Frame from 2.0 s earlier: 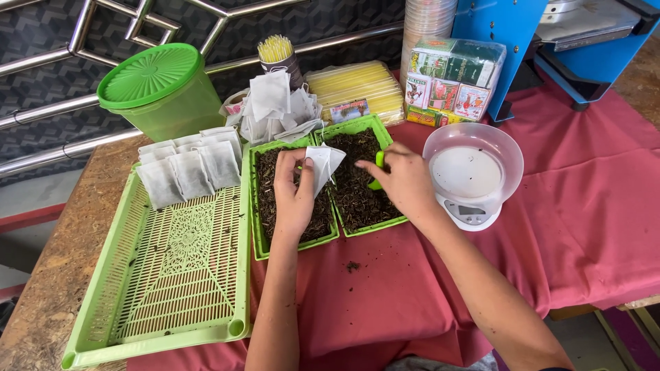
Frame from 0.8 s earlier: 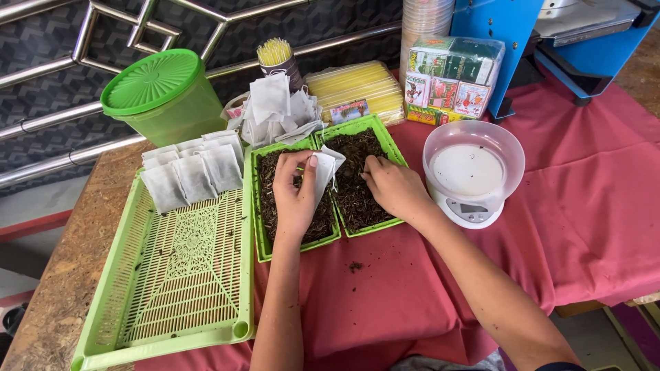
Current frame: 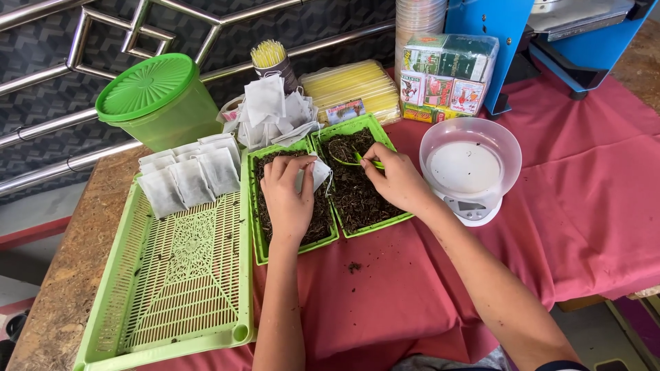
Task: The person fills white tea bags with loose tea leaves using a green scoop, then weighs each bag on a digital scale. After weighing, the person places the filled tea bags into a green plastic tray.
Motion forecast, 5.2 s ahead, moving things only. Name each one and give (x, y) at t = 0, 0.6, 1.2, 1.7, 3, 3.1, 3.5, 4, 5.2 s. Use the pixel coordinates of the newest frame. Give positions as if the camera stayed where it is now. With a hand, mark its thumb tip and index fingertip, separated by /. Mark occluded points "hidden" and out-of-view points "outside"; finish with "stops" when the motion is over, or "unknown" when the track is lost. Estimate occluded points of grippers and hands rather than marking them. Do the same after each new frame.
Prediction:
white tea bag: (318, 174) (317, 176) (332, 181) (317, 178) (297, 170) (296, 171) (299, 171) stops
green plastic scoop: (356, 159) (350, 172) (349, 170) (352, 153) (364, 167) (369, 180) (386, 203) (375, 198) hidden
left hand: (308, 166)/(314, 162) (308, 168)/(317, 162) (325, 173)/(334, 168) (302, 166)/(307, 158) (276, 163)/(279, 155) (275, 162)/(279, 156) stops
right hand: (367, 162)/(368, 168) (365, 172)/(361, 178) (350, 174)/(349, 168) (368, 152)/(369, 148) (381, 146)/(384, 151) (371, 150)/(382, 162) (371, 149)/(395, 183) (354, 157)/(383, 183) (353, 187)/(366, 187)

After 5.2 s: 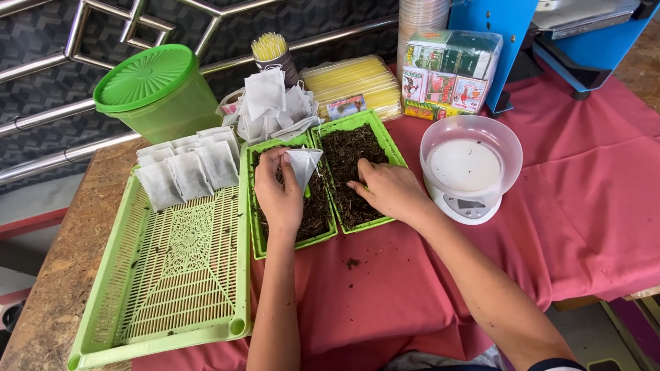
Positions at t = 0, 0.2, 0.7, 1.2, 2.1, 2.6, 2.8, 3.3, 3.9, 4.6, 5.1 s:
white tea bag: (303, 166) (302, 166) (302, 167) (304, 168) (313, 168) (320, 177) (324, 178) (328, 179) (334, 176) (318, 173) (319, 173)
green plastic scoop: hidden hidden (359, 180) (355, 160) (356, 158) (359, 168) (359, 173) (357, 174) (353, 168) (350, 147) (343, 155)
left hand: (280, 158)/(285, 151) (278, 157)/(284, 150) (279, 158)/(283, 151) (284, 158)/(288, 153) (297, 161)/(303, 155) (311, 167)/(319, 161) (316, 167)/(324, 163) (324, 167)/(331, 165) (325, 164)/(334, 160) (303, 161)/(309, 153) (303, 159)/(309, 153)
right hand: (354, 183)/(367, 183) (354, 184)/(365, 174) (368, 180)/(366, 178) (369, 168)/(370, 169) (377, 162)/(376, 162) (384, 167)/(381, 173) (381, 172)/(379, 177) (373, 172)/(371, 180) (355, 169)/(350, 162) (372, 150)/(369, 147) (360, 159)/(359, 162)

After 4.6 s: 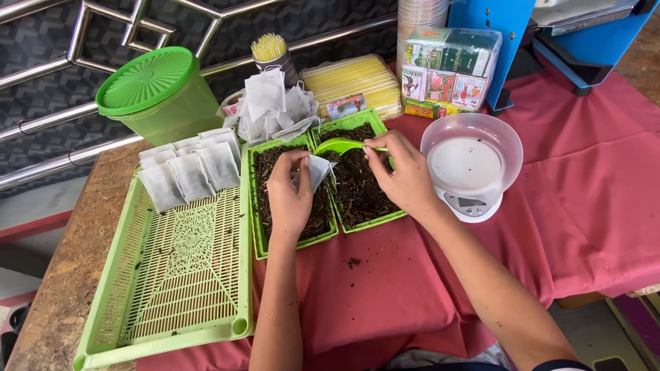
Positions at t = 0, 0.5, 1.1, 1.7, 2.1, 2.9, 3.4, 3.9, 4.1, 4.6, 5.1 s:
green plastic scoop: (349, 146) (345, 152) (348, 152) (351, 142) (372, 157) (365, 146) (373, 155) (366, 149) (357, 149) (357, 144) (363, 150)
left hand: (303, 160)/(309, 153) (302, 159)/(309, 153) (300, 160)/(306, 154) (294, 160)/(301, 153) (282, 157)/(286, 151) (286, 160)/(291, 152) (298, 161)/(303, 151) (317, 162)/(325, 155) (315, 164)/(324, 156) (287, 158)/(293, 154) (282, 159)/(290, 153)
right hand: (370, 148)/(368, 146) (359, 158)/(357, 161) (363, 157)/(359, 157) (376, 144)/(375, 143) (392, 134)/(396, 131) (374, 150)/(371, 143) (405, 130)/(392, 140) (401, 126)/(387, 135) (391, 132)/(374, 136) (401, 131)/(385, 128) (356, 166)/(347, 145)

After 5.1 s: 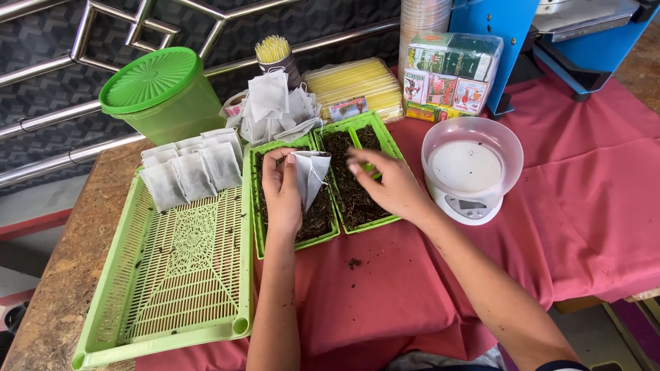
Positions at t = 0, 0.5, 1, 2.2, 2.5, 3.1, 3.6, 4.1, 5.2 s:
white tea bag: (310, 175) (325, 170) (337, 155) (333, 171) (342, 151) (370, 142) (371, 151) stops
left hand: (284, 162)/(292, 156) (298, 162)/(304, 156) (336, 169)/(328, 155) (314, 161)/(322, 172) (338, 171)/(336, 164) (314, 157)/(321, 158) (312, 156)/(322, 159) (305, 155)/(320, 160) (303, 155)/(318, 160)
right hand: (357, 169)/(348, 149) (343, 182)/(338, 175) (346, 170)/(341, 167) (339, 183)/(335, 172) (356, 167)/(355, 154) (368, 152)/(383, 142) (370, 162)/(384, 147) (374, 156)/(389, 145) (376, 155)/(389, 142)

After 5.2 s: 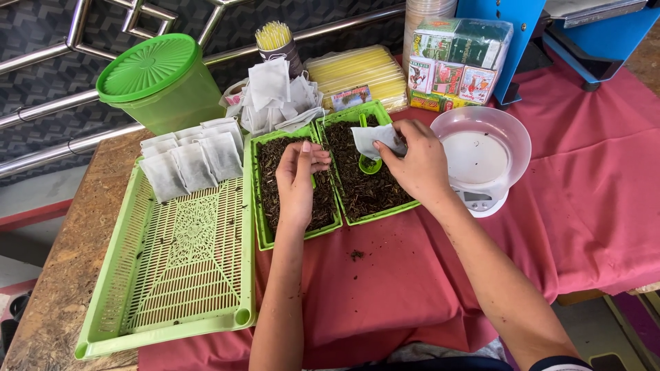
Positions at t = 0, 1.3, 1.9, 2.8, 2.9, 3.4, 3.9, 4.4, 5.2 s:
white tea bag: (377, 141) (346, 142) (332, 133) (333, 130) (329, 130) stops
left hand: (305, 144)/(320, 148) (339, 159)/(336, 152) (347, 161)/(345, 153) (335, 155)/(332, 153) stops
right hand: (379, 144)/(393, 131) (352, 155)/(351, 150) (352, 160)/(352, 156) (508, 158)/(512, 157) (517, 158)/(515, 151) (525, 146)/(524, 148) (492, 202)/(512, 171) (485, 206)/(499, 171) (565, 185)/(552, 172)

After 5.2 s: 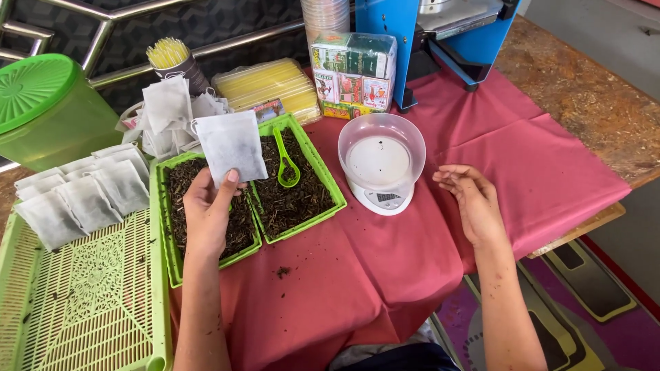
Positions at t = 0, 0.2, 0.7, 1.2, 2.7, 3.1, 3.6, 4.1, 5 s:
white tea bag: (231, 147) (232, 148) (232, 148) (373, 148) (371, 133) (371, 133) (371, 133) (367, 132) (200, 156)
left hand: (235, 172)/(237, 172) (236, 171)/(237, 170) (236, 171)/(237, 169) (358, 176)/(354, 168) (301, 110)/(317, 113) (300, 112)/(315, 115) (319, 118)/(324, 116) (349, 115)/(348, 110) (227, 170)/(216, 160)
right hand: (455, 177)/(444, 167) (454, 175)/(443, 169) (455, 174)/(443, 169) (410, 153)/(414, 113) (439, 107)/(439, 110) (440, 108)/(437, 111) (423, 108)/(417, 108) (386, 112)/(385, 104) (236, 160)/(234, 152)

